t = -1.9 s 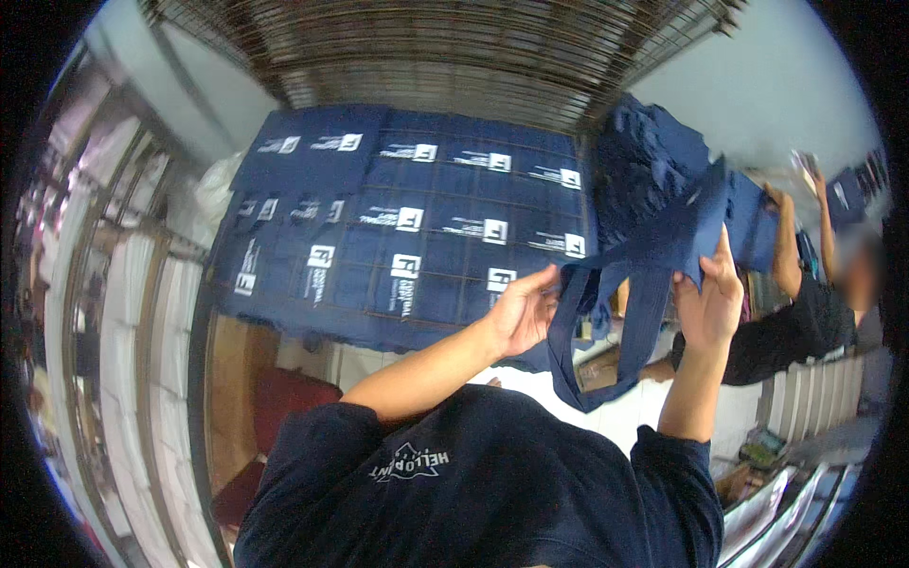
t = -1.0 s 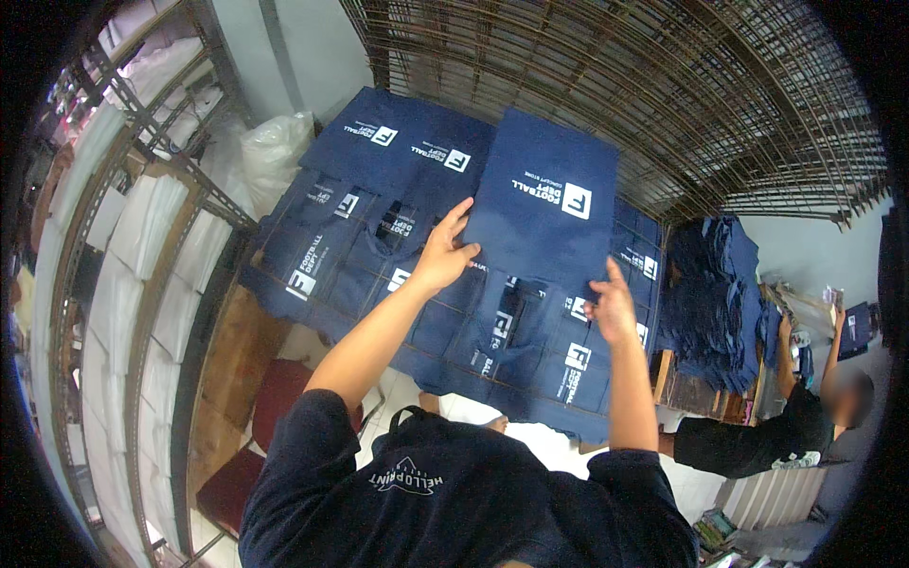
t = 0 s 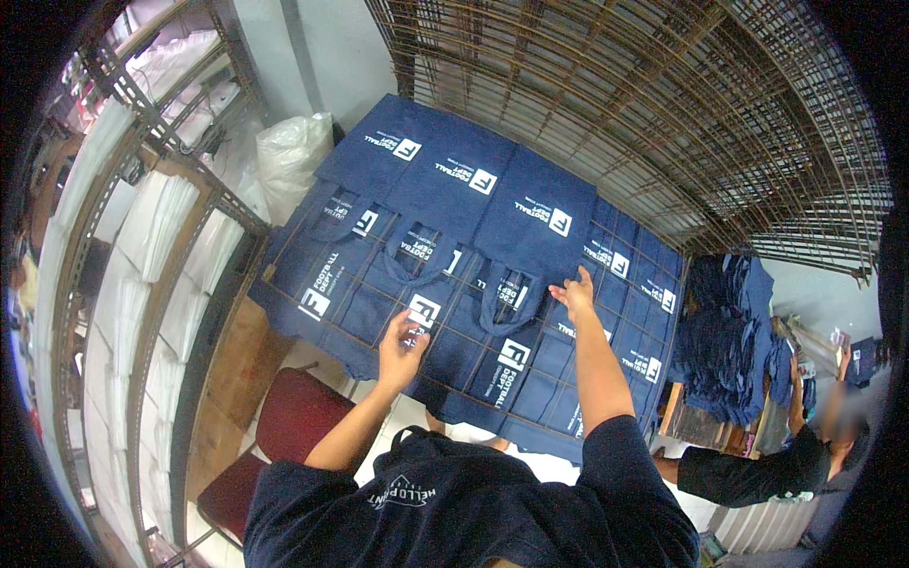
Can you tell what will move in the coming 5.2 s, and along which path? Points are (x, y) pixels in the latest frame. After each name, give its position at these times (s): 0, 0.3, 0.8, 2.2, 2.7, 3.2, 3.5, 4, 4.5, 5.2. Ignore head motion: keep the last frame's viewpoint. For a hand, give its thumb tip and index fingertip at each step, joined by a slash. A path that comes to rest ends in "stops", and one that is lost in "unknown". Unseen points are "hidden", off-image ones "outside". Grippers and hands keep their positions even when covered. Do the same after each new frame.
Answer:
left hand: (428, 337)/(411, 310) (437, 350)/(423, 324) (475, 372)/(471, 346) (560, 411)/(571, 392) unknown
right hand: (566, 284)/(581, 268) (563, 280)/(580, 269) (525, 317)/(528, 304) (601, 493)/(604, 491) (629, 483)/(632, 480) (620, 469)/(622, 467) (632, 466)/(633, 465) (616, 472)/(619, 469) (617, 476)/(620, 471) (696, 437)/(698, 434)

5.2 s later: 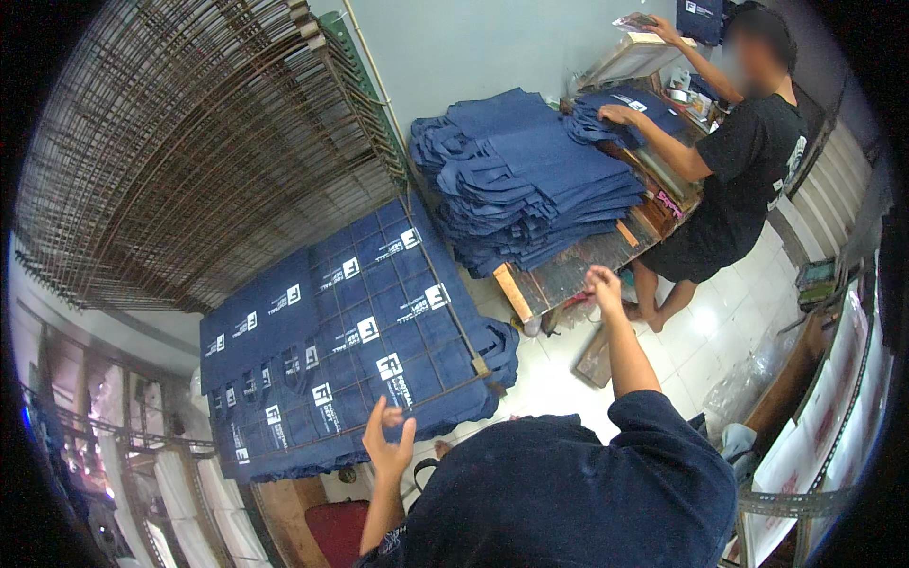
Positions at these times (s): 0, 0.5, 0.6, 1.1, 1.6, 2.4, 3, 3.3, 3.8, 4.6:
navy tote bag with white logo: (633, 111) (633, 111) (633, 111) (530, 136) (349, 266) (199, 347) (289, 302) (325, 276) (329, 278) (333, 274)
left hand: (412, 423)/(385, 401) (418, 521)/(410, 525) (424, 530)/(416, 533) (399, 476)/(393, 473) (368, 346)/(448, 322) (275, 340)/(263, 312) (334, 339)/(309, 317) (309, 344)/(281, 333) (347, 472)/(325, 466) (344, 464)/(326, 456)
right hand: (589, 274)/(589, 268) (617, 169)/(606, 177) (611, 159)/(595, 172) (550, 144)/(581, 133) (502, 180)/(517, 132) (337, 248)/(330, 227) (410, 301)/(407, 273) (398, 281)/(402, 259) (397, 281)/(399, 262) (386, 280)/(397, 263)

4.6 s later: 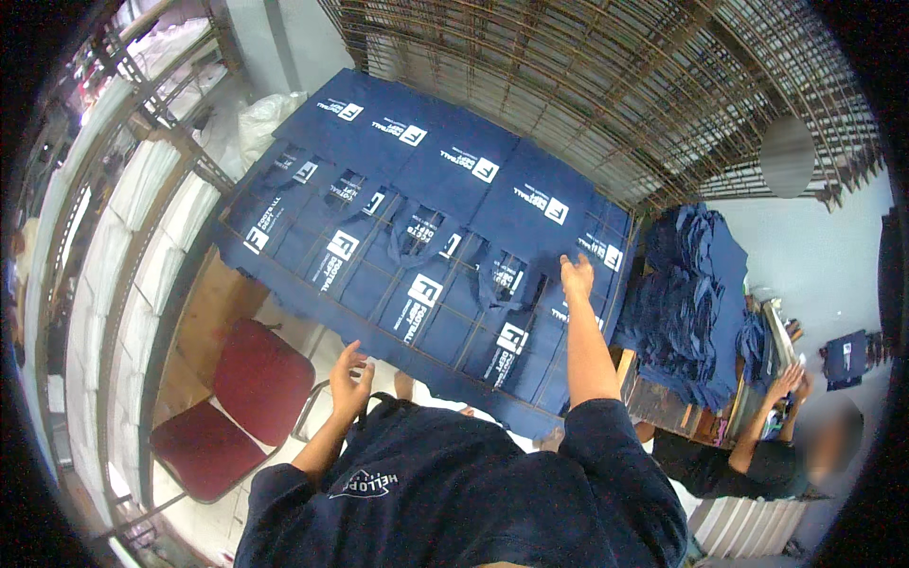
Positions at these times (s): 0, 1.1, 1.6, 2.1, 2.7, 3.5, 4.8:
navy tote bag with white logo: hidden (734, 332) (736, 342) (763, 395) (674, 377) (614, 313) (596, 242)
left hand: (371, 367)/(359, 343) (438, 391)/(435, 369) (378, 375)/(374, 354) (454, 377)/(452, 356) (548, 381)/(599, 435) (555, 356)/(564, 341) (355, 423)/(329, 409)
right hand: (563, 259)/(579, 255) (718, 361)/(711, 358) (730, 372)/(727, 375) (767, 390)/(774, 382) (734, 369)/(733, 309) (623, 389)/(642, 363) (616, 302)/(623, 286)

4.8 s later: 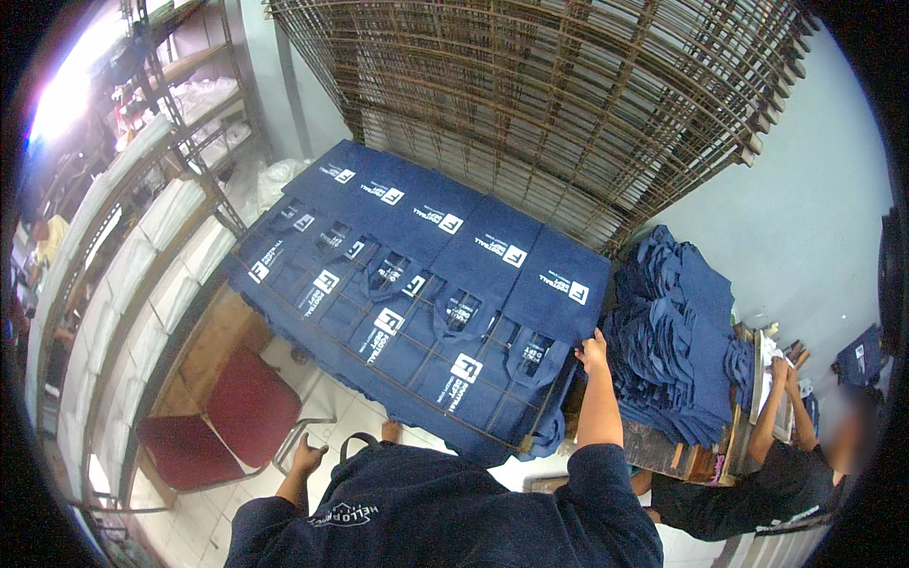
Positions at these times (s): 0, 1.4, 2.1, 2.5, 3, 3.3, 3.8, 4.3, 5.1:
navy tote bag with white logo: hidden (776, 391) (724, 343) (740, 345) (497, 340) (341, 195) (257, 210) (279, 220) (286, 218)
left hand: (328, 450)/(306, 436) (329, 420)/(324, 410) (326, 451)/(316, 436) (510, 504)/(535, 469) (438, 313)/(460, 315) (373, 184)/(380, 184) (248, 221)/(250, 219) (272, 261)/(264, 266) (280, 271)/(272, 269)
right hand: (584, 342)/(594, 327) (704, 418)/(703, 412) (714, 351)/(717, 345) (753, 341)/(757, 340) (468, 325)/(513, 306) (367, 275)/(412, 249) (463, 382)/(474, 374) (459, 396)/(468, 391) (463, 400)/(471, 395)

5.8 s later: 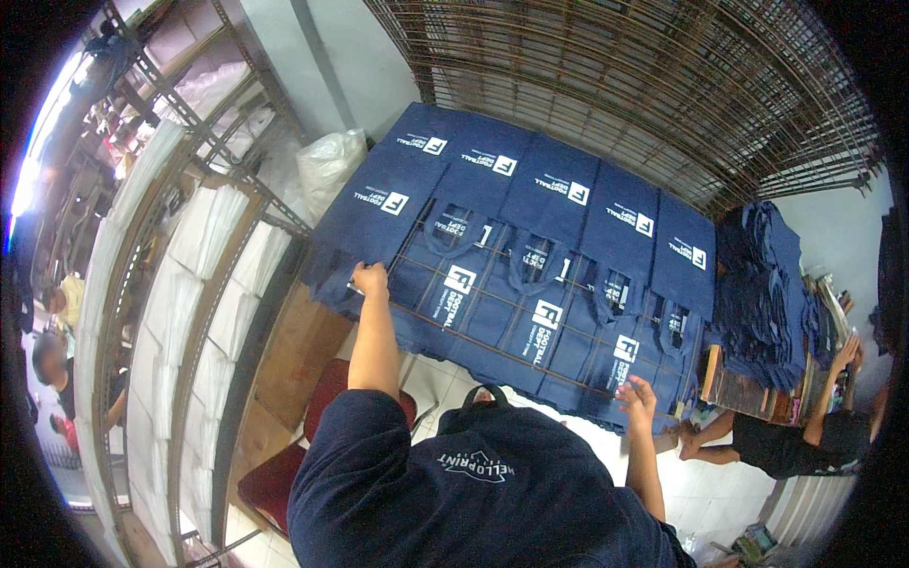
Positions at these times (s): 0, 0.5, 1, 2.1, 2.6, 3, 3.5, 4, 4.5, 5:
navy tote bag with white logo: hidden hidden (836, 342) (832, 339) (767, 363) (615, 288) (471, 186) (455, 233) stops
left hand: (377, 265)/(364, 263) (373, 273)/(360, 272) (459, 333)/(442, 316) (541, 421)/(535, 397) (649, 392)/(675, 434) (541, 356)/(557, 358) (402, 264)/(395, 244) (393, 272)/(390, 257) stops
right hand: (627, 386)/(630, 378) (658, 391)/(662, 383) (784, 379)/(780, 376) (845, 332)/(845, 327) (782, 352)/(787, 324) (637, 294)/(626, 237) (521, 277)/(543, 229) (481, 298)/(506, 268) stops

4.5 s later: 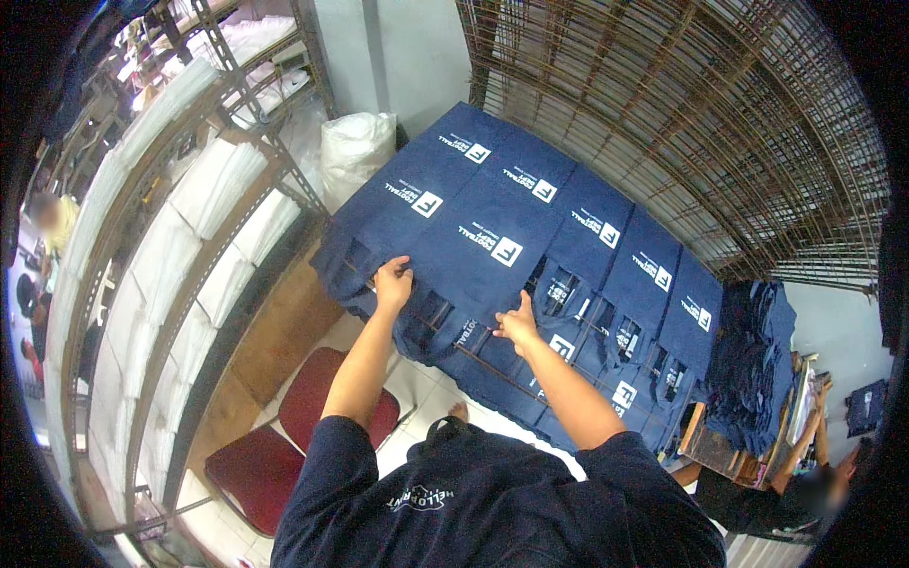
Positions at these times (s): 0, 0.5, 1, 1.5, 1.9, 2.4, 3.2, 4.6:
navy tote bag with white logo: hidden hidden hidden hidden hidden (827, 444) (784, 364) (760, 410)
left hand: (409, 271)/(406, 259) (409, 268)/(403, 256) (406, 265)/(401, 253) (314, 340)/(301, 339) (380, 418)/(382, 415) (426, 397)/(423, 389) (436, 455)/(425, 444) (691, 435)/(704, 427)
right hand: (496, 316)/(524, 291) (497, 316)/(524, 290) (494, 312)/(521, 288) (559, 359)/(567, 341) (684, 417)/(691, 411) (760, 457)/(748, 446) (778, 388)/(775, 384) (804, 385)/(812, 377)

